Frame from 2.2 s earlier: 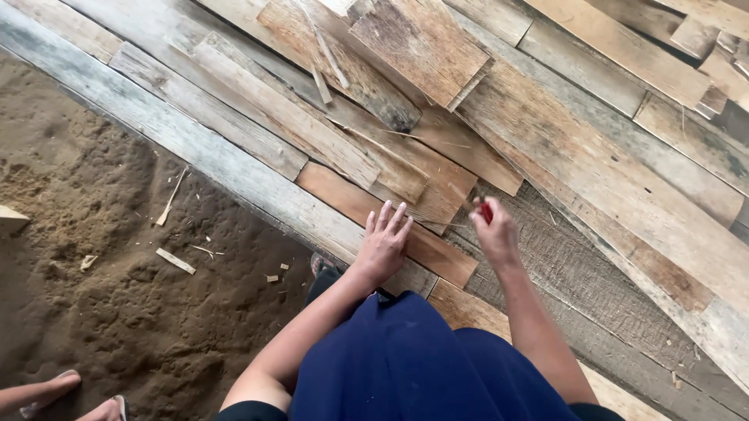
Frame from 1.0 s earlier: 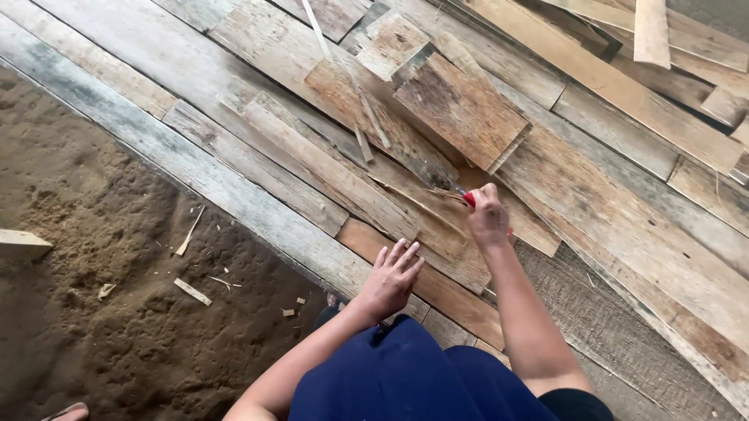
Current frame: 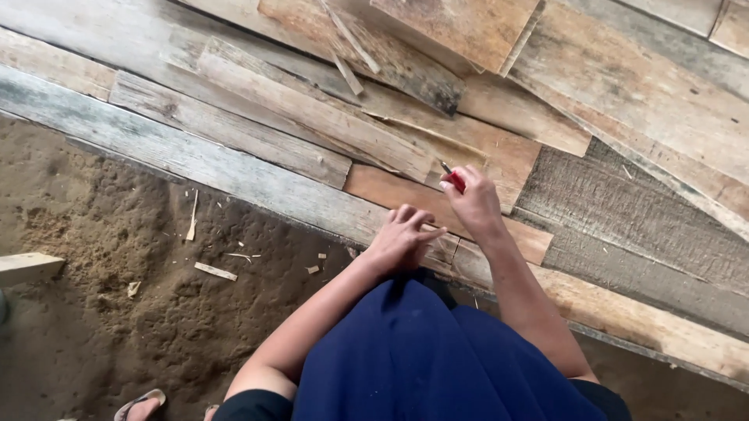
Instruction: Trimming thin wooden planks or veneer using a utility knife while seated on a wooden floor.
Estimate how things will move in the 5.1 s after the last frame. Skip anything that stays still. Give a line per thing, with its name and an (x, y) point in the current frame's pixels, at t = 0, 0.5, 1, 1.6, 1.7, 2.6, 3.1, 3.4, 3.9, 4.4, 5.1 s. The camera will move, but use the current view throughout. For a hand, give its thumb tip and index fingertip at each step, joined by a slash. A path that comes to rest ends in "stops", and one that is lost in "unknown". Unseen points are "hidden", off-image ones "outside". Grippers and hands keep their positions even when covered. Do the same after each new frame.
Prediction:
red utility knife: (456, 181) (482, 224) (444, 245) (437, 230) (452, 230) (451, 277) (412, 145) (412, 137) (458, 151) (569, 115) (529, 16)
bundle of narrow pale veneer strips: (318, 115) (318, 115) (318, 115) (318, 115) (318, 115) (318, 115) (318, 115) (301, 91) (324, 103) (418, 88) (454, 42)
left hand: (429, 244)/(441, 235) (435, 256)/(442, 241) (400, 237)/(414, 225) (392, 242)/(392, 241) (392, 239)/(394, 237) (392, 224)/(405, 232) (396, 217)/(411, 217) (389, 206)/(402, 207) (379, 154)/(375, 151) (425, 98)/(410, 104) (463, 66)/(444, 77)
right hand: (440, 188)/(445, 183) (463, 224)/(465, 219) (433, 249)/(443, 233) (431, 235)/(442, 230) (442, 238)/(449, 235) (453, 289)/(443, 286) (381, 154)/(404, 103) (398, 149)/(417, 129) (442, 177)/(454, 155) (543, 119)/(555, 109) (507, 35)/(527, 11)

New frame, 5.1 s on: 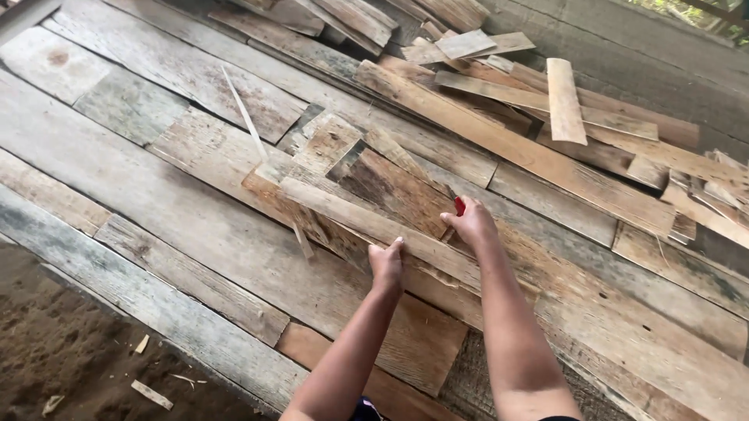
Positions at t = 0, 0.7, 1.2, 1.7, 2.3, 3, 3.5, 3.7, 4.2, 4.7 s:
red utility knife: (460, 207) (469, 209) (512, 233) (392, 245) (369, 227) (369, 334) (384, 344) (357, 306) (303, 227) (300, 229)
bundle of narrow pale veneer strips: (384, 230) (385, 226) (351, 251) (264, 340) (253, 373) (241, 299) (267, 195) (273, 148) (289, 163) (287, 173)
stack of short wide brown veneer pieces: (392, 189) (400, 193) (381, 200) (279, 292) (254, 319) (218, 264) (234, 159) (233, 110) (245, 118) (232, 127)
orange veneer plank with blackened end: (304, 216) (304, 216) (313, 222) (322, 227) (300, 222) (283, 288) (330, 187) (337, 146) (354, 163) (350, 168)
left hand: (407, 237)/(394, 242) (412, 237)/(410, 246) (397, 263)/(397, 260) (302, 358)/(296, 354) (292, 376)/(297, 366) (327, 328)/(326, 311) (349, 231)/(338, 215) (360, 198)/(357, 186) (372, 215)/(372, 207) (369, 217)/(371, 211)
right hand: (441, 219)/(460, 202) (452, 231)/(464, 216) (488, 219)/(493, 222) (380, 261)/(388, 248) (371, 239)/(368, 230) (362, 346)/(363, 306) (379, 333)/(378, 334) (359, 308)/(364, 290) (271, 224)/(288, 217) (276, 234)/(283, 227)

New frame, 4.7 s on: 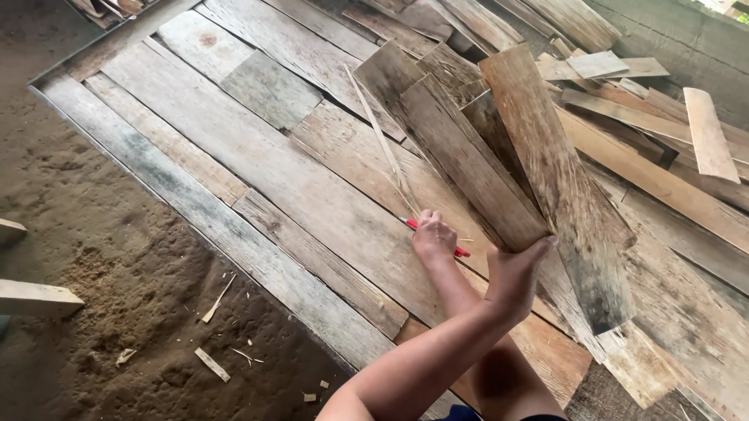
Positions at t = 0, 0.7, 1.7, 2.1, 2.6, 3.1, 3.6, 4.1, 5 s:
red utility knife: (431, 235) hidden outside outside outside outside outside outside outside
bundle of narrow pale veneer strips: (482, 181) (506, 174) (509, 333) (581, 345) (659, 325) (745, 345) outside stops
stack of short wide brown veneer pieces: (494, 134) (512, 133) (580, 288) (619, 298) (700, 292) outside hidden hidden hidden
orange veneer plank with blackened end: (559, 187) (574, 187) (500, 258) (566, 290) (630, 279) (705, 308) (701, 327) stops
long wide weathered veneer sheet: (650, 298) (650, 298) (650, 298) (650, 298) (650, 298) (650, 298) (723, 355) outside outside
left hand: (564, 234)/(543, 229) (580, 235)/(551, 226) (526, 344)/(509, 333) (594, 349)/(577, 344) (668, 336)/(648, 335) outside/(731, 364) (617, 379)/(584, 360) (615, 354)/(575, 340) (609, 408)/(577, 391)
right hand: (409, 235)/(412, 230) (425, 382)/(412, 378) outside outside outside outside outside outside outside

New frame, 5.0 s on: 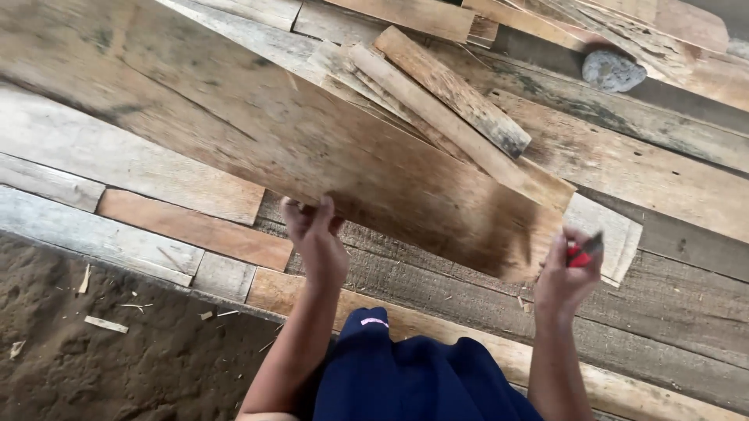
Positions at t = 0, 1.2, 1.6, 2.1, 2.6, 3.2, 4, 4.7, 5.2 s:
red utility knife: (579, 254) (563, 265) (567, 260) (563, 251) (469, 307) (465, 302) (482, 299) (557, 191) (553, 142)
bundle of narrow pale veneer strips: (439, 119) (439, 119) (439, 119) (439, 119) (439, 119) (439, 119) (439, 119) (439, 119) (505, 98)
long wide weathered veneer sheet: (287, 134) (511, 288) (514, 281) (508, 273) (505, 267) (495, 258) (484, 253) (501, 266) (501, 266)
left hand: (324, 201)/(306, 196) (446, 285)/(453, 295) (455, 288)/(457, 301) (461, 291)/(469, 315) (399, 212)/(393, 185) (390, 211)/(382, 185) (381, 206)/(375, 179) (429, 185)/(425, 158) (465, 140)/(440, 138)
right hand: (562, 233)/(569, 228) (537, 269)/(551, 278) (544, 270)/(555, 270) (538, 261)/(552, 254) (469, 281)/(463, 292) (460, 284)/(473, 280) (482, 277)/(488, 276) (534, 198)/(567, 176) (526, 147)/(556, 126)

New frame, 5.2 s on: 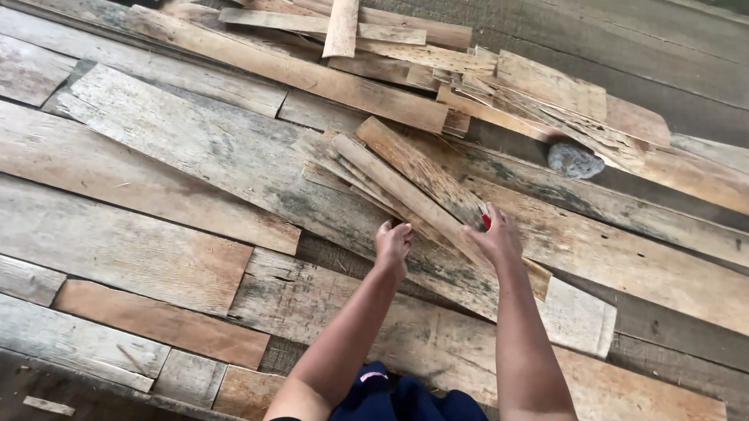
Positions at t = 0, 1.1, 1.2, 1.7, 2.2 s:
red utility knife: (486, 221) (485, 220) (492, 221) (356, 276) (339, 268)
bundle of narrow pale veneer strips: (419, 205) (380, 188) (370, 204) (220, 313) (143, 375)
stack of short wide brown veneer pieces: hidden (420, 134) (418, 149) (264, 220) (175, 282)
orange veneer plank with blackened end: (424, 173) (403, 157) (395, 176) (257, 267) (168, 323)
left hand: (409, 224)/(389, 222) (407, 194)/(398, 201) (395, 206)/(387, 210) (265, 298)/(272, 292) (169, 361)/(140, 378)
right hand: (462, 228)/(487, 206) (457, 239)/(475, 206) (470, 221)/(479, 215) (329, 288)/(332, 263) (331, 277)/(336, 266)

